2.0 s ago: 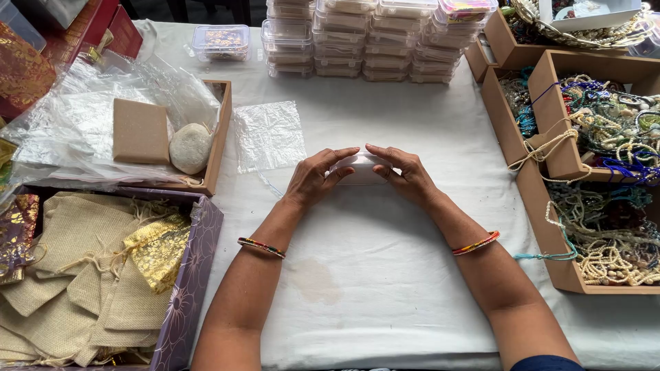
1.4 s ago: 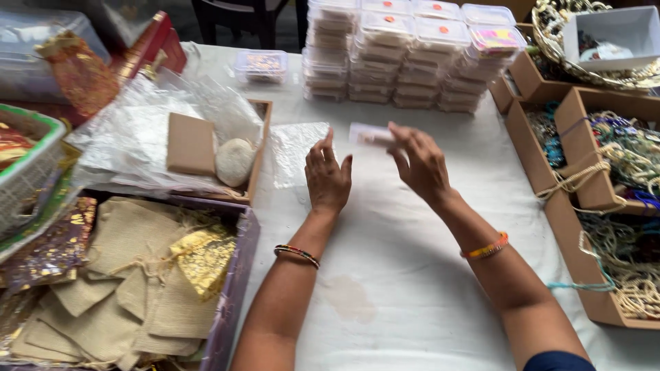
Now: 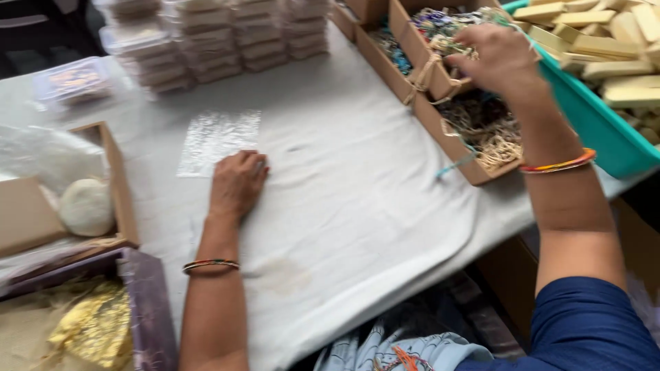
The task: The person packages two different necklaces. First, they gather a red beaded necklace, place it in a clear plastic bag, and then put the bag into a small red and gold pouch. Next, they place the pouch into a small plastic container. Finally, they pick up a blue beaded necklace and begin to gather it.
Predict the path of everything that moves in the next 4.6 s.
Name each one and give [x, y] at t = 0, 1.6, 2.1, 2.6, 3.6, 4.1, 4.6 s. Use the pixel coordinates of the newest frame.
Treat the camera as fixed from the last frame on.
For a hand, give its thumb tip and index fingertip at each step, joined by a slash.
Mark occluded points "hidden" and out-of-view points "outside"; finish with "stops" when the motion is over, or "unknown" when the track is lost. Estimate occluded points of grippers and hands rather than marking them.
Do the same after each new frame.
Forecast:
dark red beaded necklace: hidden hidden [342, 170] [331, 169] [297, 154] [270, 129] [315, 124]
left hand: [269, 168]/[262, 159] [215, 162]/[188, 137] [147, 171]/[170, 146] [262, 197]/[245, 190] [212, 180]/[182, 160] [202, 171]/[178, 163] [202, 157]/[187, 159]

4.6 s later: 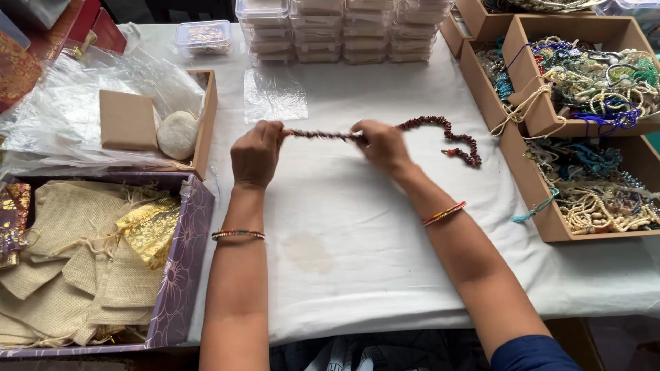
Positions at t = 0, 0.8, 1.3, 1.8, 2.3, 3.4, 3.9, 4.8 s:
dark red beaded necklace: [397, 129] [335, 128] [328, 172] [419, 121] [418, 152] [413, 152] [417, 151] [372, 139]
left hand: [289, 129]/[276, 126] [312, 124]/[310, 121] [345, 152]/[335, 137] [318, 145]/[314, 142] [339, 152]/[334, 133] [333, 143]/[336, 139] [346, 160]/[348, 147] [375, 185]/[373, 172]
right hand: [354, 139]/[352, 131] [373, 125]/[379, 125] [349, 142]/[344, 135] [496, 85]/[491, 88] [342, 159]/[346, 149] [341, 168]/[349, 163] [348, 145]/[351, 140] [389, 135]/[380, 125]

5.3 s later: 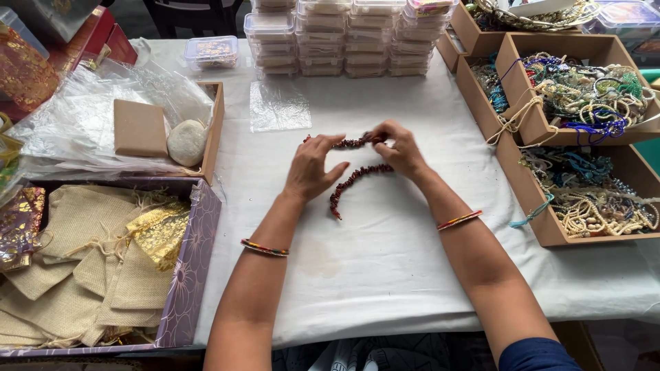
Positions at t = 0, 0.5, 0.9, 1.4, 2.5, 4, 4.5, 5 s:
dark red beaded necklace: [363, 155] [358, 140] [381, 131] [404, 146] [397, 151] [393, 153] [358, 156] [313, 140]
left hand: [350, 161]/[341, 141] [312, 130]/[314, 133] [310, 148]/[299, 134] [333, 150]/[322, 149] [317, 127]/[333, 132] [338, 144]/[331, 139] [343, 151]/[338, 162] [292, 121]/[306, 129]
right hand: [384, 143]/[384, 139] [383, 130]/[382, 133] [456, 112]/[464, 101] [332, 174]/[325, 134] [343, 169]/[342, 147] [350, 160]/[347, 153] [342, 157]/[349, 138] [336, 171]/[333, 153]

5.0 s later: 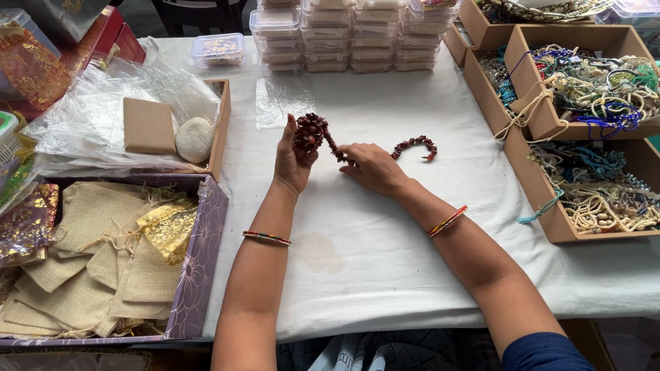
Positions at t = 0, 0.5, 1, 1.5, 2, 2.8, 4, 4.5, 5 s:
dark red beaded necklace: [318, 136] [341, 143] [353, 177] [349, 157] [304, 136] [339, 160] [346, 160] [343, 158] [354, 145]
clear plastic bag: [285, 102] [285, 102] [285, 102] [285, 102] [285, 102] [285, 102] [287, 105] [312, 123] [304, 129]
left hand: [296, 117]/[310, 125] [342, 141]/[341, 143] [351, 159]/[354, 173] [349, 152]/[355, 152] [310, 128]/[307, 133] [346, 164]/[346, 157] [276, 128]/[277, 120] [302, 153]/[302, 147] [328, 146]/[320, 140]
right hand: [341, 168]/[338, 149] [340, 165]/[352, 150] [346, 169]/[361, 159] [359, 139]/[358, 140] [340, 172]/[335, 162] [347, 151]/[347, 147] [368, 134]/[338, 142] [371, 127]/[337, 138] [383, 121]/[350, 130]

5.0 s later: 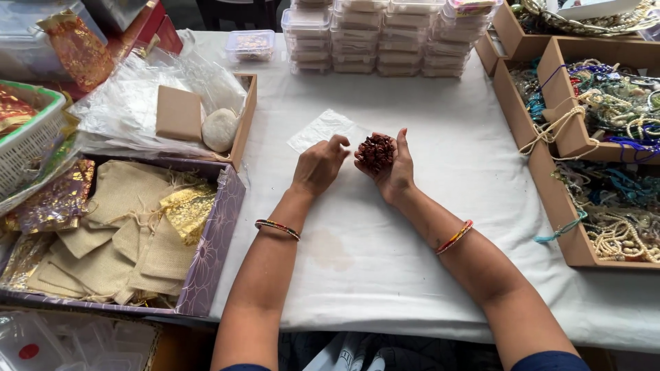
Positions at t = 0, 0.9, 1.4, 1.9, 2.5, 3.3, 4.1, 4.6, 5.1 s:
dark red beaded necklace: [375, 153] [371, 155] [370, 154] [365, 156] [364, 152] [359, 155] [358, 157] [391, 151] [373, 165]
clear plastic bag: [325, 133] [315, 132] [317, 130] [310, 129] [334, 118] [317, 129] [353, 151] [379, 145] [379, 149]
left hand: [348, 151]/[340, 144] [341, 153]/[345, 151] [340, 153]/[342, 142] [338, 141]/[336, 140] [345, 159]/[353, 131] [346, 146]/[357, 135] [345, 125]/[332, 104] [356, 155]/[356, 125] [359, 177]/[381, 143]
right hand: [408, 130]/[373, 136] [400, 131]/[370, 138] [399, 131]/[369, 137] [389, 131]/[362, 140] [389, 130]/[364, 134] [351, 161]/[354, 147] [356, 147]/[356, 144] [399, 114]/[402, 115] [395, 122]/[398, 120]

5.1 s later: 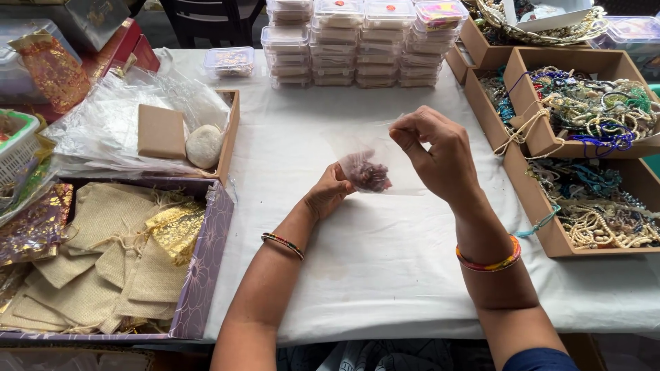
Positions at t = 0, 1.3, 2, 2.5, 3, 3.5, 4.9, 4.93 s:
dark red beaded necklace: [368, 175] [355, 174] [340, 170] [336, 177] [342, 178] [344, 177] [356, 173] [358, 173]
clear plastic bag: [376, 160] [366, 166] [355, 154] [356, 162] [359, 164] [361, 171] [366, 150] [366, 149]
left hand: [355, 188]/[372, 154] [360, 184]/[364, 159] [343, 165]/[343, 152] [333, 162]/[340, 152] [339, 165]/[345, 151] [328, 166]/[338, 162] [363, 191]/[354, 146] [362, 191]/[353, 145]
right hand: [389, 134]/[391, 132] [368, 200]/[365, 176] [377, 152]/[382, 150] [373, 159]/[379, 151] [375, 163]/[373, 157] [381, 165]/[381, 160] [370, 158]/[366, 142] [371, 158]/[367, 142]

